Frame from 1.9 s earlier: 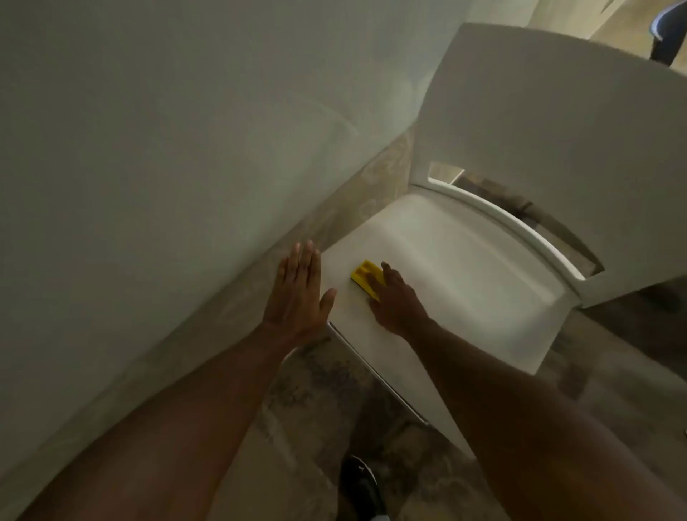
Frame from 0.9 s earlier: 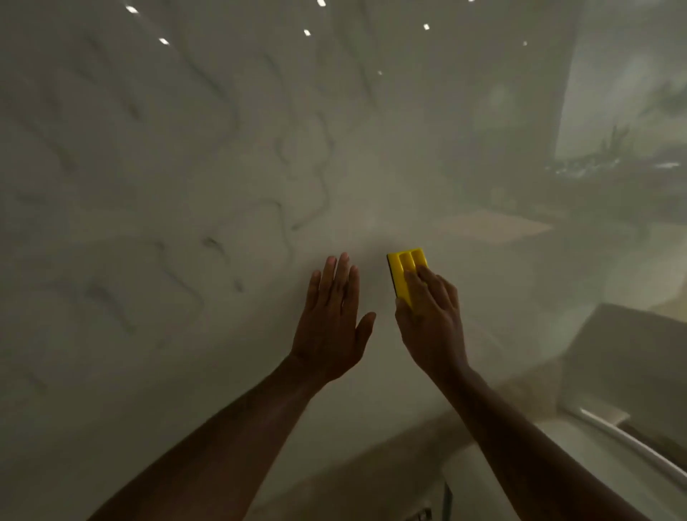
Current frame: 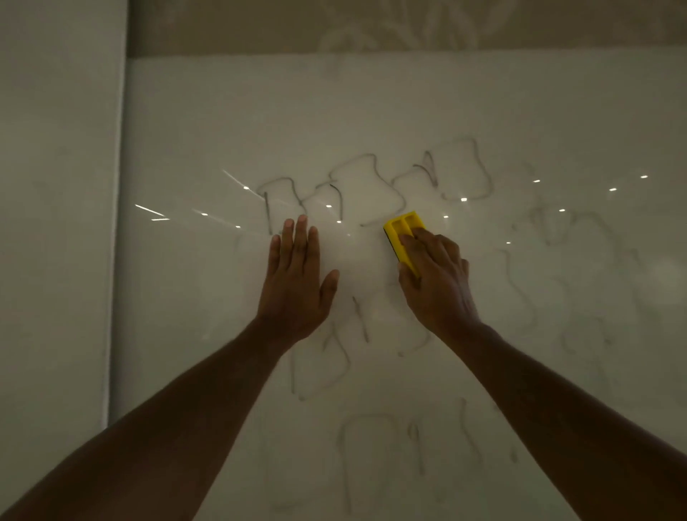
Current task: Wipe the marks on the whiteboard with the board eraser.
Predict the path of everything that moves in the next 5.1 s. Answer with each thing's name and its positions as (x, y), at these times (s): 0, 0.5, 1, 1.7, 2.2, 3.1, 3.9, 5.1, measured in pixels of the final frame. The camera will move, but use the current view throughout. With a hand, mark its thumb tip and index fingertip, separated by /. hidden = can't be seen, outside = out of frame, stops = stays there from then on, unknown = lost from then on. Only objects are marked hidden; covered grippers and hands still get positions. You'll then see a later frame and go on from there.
yellow board eraser: (410, 243) (375, 200) (302, 186) (251, 240) (253, 329) (245, 370) (313, 298) (506, 268)
left hand: (334, 270)/(309, 229) (226, 265)/(215, 233) (214, 268)/(208, 236) (204, 271)/(201, 242) (197, 279)/(199, 243) (183, 336)/(184, 300) (238, 302)/(234, 268) (323, 274)/(307, 246)
right hand: (403, 269)/(406, 236) (365, 223)/(367, 193) (310, 208)/(284, 180) (263, 257)/(233, 242) (266, 333)/(243, 331) (250, 391)/(222, 379) (318, 320)/(293, 293) (491, 291)/(502, 254)

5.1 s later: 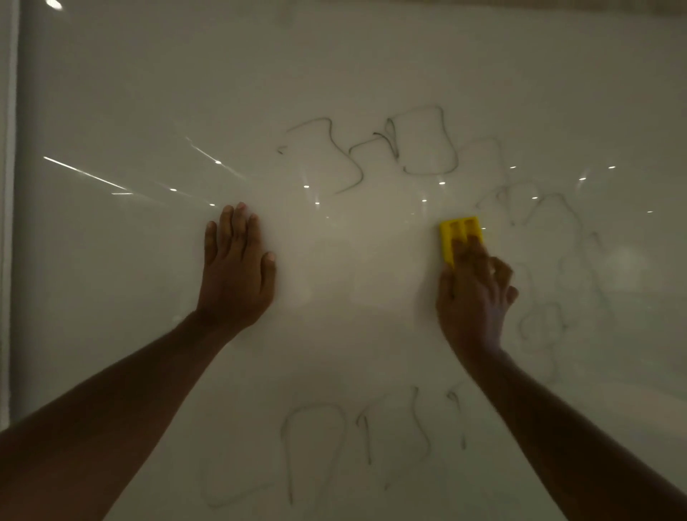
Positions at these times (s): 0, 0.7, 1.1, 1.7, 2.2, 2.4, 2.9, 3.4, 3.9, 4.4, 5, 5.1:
yellow board eraser: (465, 249) (407, 316) (388, 204) (324, 211) (344, 125) (281, 159) (330, 139) (434, 115) (519, 164) (542, 123) (558, 203) (502, 258)
left hand: (266, 252)/(250, 220) (270, 242)/(253, 208) (270, 241)/(252, 207) (262, 219)/(240, 189) (260, 225)/(240, 193) (261, 227)/(241, 195) (260, 233)/(242, 199) (331, 210)/(312, 176) (380, 213)/(362, 180) (394, 214)/(370, 185) (435, 222)/(417, 189) (445, 223)/(426, 190)
right hand: (448, 273)/(460, 234) (411, 340)/(391, 309) (382, 231)/(371, 193) (339, 234)/(309, 211) (346, 148)/(328, 110) (288, 185)/(261, 157) (340, 166)/(314, 128) (433, 141)/(424, 100) (512, 189)/(514, 147) (529, 141)/(535, 106) (546, 229)/(557, 191) (503, 285)/(490, 252)

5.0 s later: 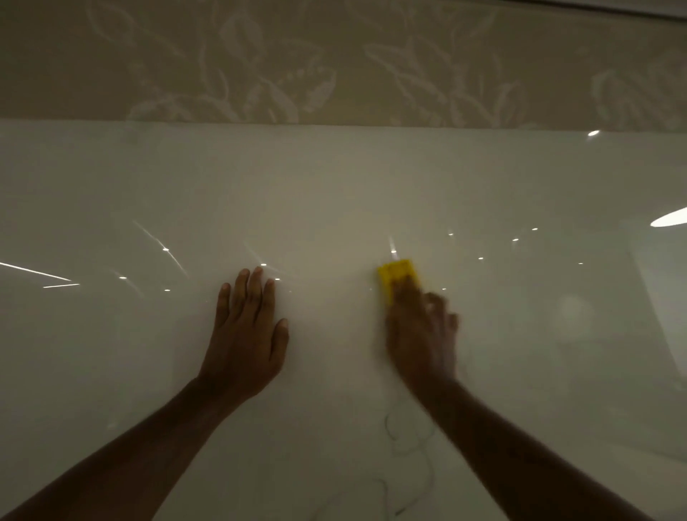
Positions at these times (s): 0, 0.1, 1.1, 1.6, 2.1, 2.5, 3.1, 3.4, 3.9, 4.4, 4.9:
yellow board eraser: (401, 289) (352, 351) (403, 409) (427, 434) (439, 453) (477, 421) (348, 465) (398, 423) outside outside outside
left hand: (281, 318)/(266, 284) (292, 319)/(276, 285) (317, 350)/(305, 309) (320, 362)/(306, 320) (320, 369)/(308, 325) (279, 380)/(270, 335) (185, 390)/(179, 342) (115, 414)/(112, 364) outside outside outside
right hand: (397, 314)/(398, 278) (359, 380)/(336, 346) (405, 442)/(389, 402) (425, 470)/(415, 427) (436, 489)/(433, 443) (459, 446)/(474, 407) (340, 502)/(340, 449) (383, 445)/(400, 403) outside outside outside

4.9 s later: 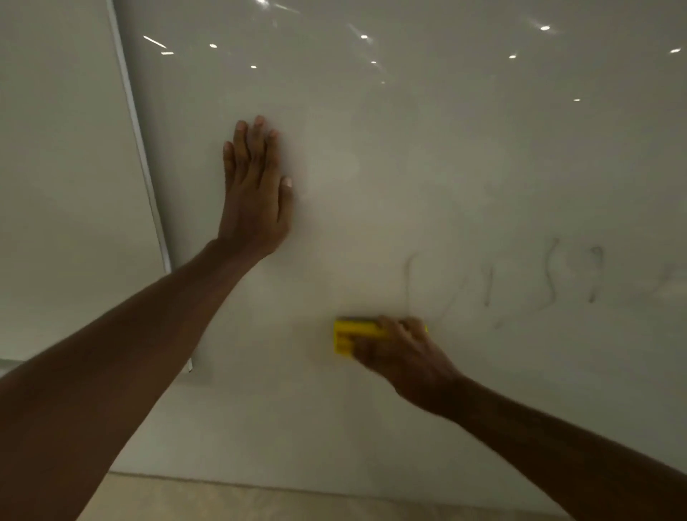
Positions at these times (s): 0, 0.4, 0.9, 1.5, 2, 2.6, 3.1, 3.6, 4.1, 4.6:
yellow board eraser: (376, 337) (485, 207) (527, 235) (677, 206) (645, 269) outside (646, 368) outside outside outside
left hand: (283, 177)/(269, 132) (324, 189)/(317, 145) (362, 189)/(360, 146) (434, 193)/(432, 150) (499, 182)/(504, 135) (535, 177)/(535, 130) (537, 179)/(539, 131) (551, 158)/(547, 110) (566, 90)/(560, 30) (494, 47)/outside
right hand: (378, 348)/(353, 341) (480, 231)/(466, 192) (522, 259)/(509, 224) (655, 239)/(671, 191) (650, 289)/(627, 262) outside (668, 383)/(620, 375) outside outside outside

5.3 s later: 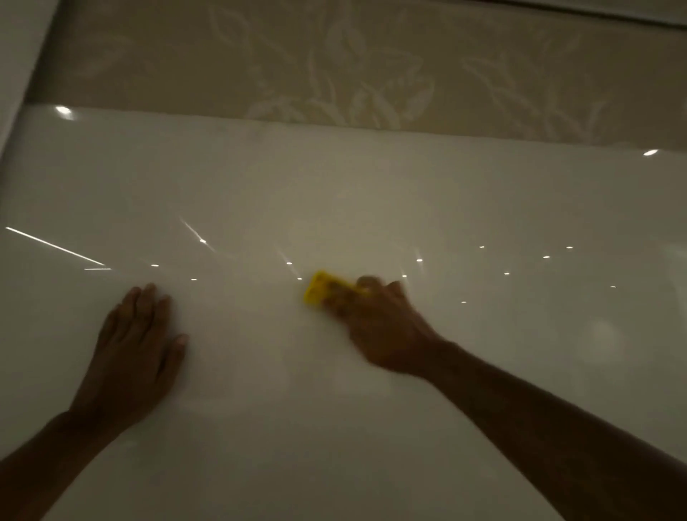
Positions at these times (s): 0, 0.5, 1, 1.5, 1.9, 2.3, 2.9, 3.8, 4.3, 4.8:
yellow board eraser: (335, 293) (225, 295) (148, 269) (162, 310) (305, 316) (300, 482) (454, 365) (488, 386) outside outside
left hand: (183, 338)/(165, 305) (122, 355)/(109, 319) (84, 362)/(83, 324) (79, 368)/(76, 329) (130, 361)/(131, 325) (215, 356)/(214, 318) (312, 345)/(302, 309) (362, 359)/(351, 320) (406, 416)/(389, 374) outside
right hand: (355, 324)/(319, 290) (244, 328)/(202, 294) (167, 302)/(124, 271) (174, 347)/(137, 311) (315, 348)/(290, 305) (319, 506)/(277, 487) (452, 400)/(452, 351) (486, 431)/(474, 377) outside outside

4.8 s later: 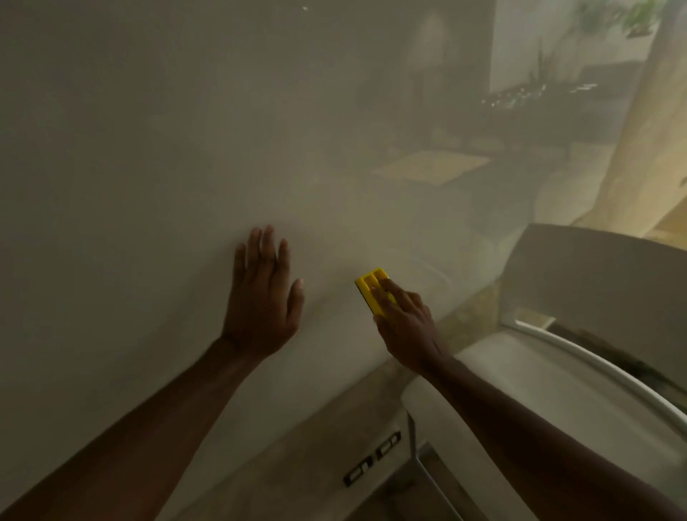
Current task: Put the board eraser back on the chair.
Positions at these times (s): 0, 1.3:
yellow board eraser: (379, 294) (463, 402)
left hand: (298, 279)/(281, 242) (435, 397)/(424, 366)
right hand: (378, 319)/(374, 286) (465, 419)/(457, 395)

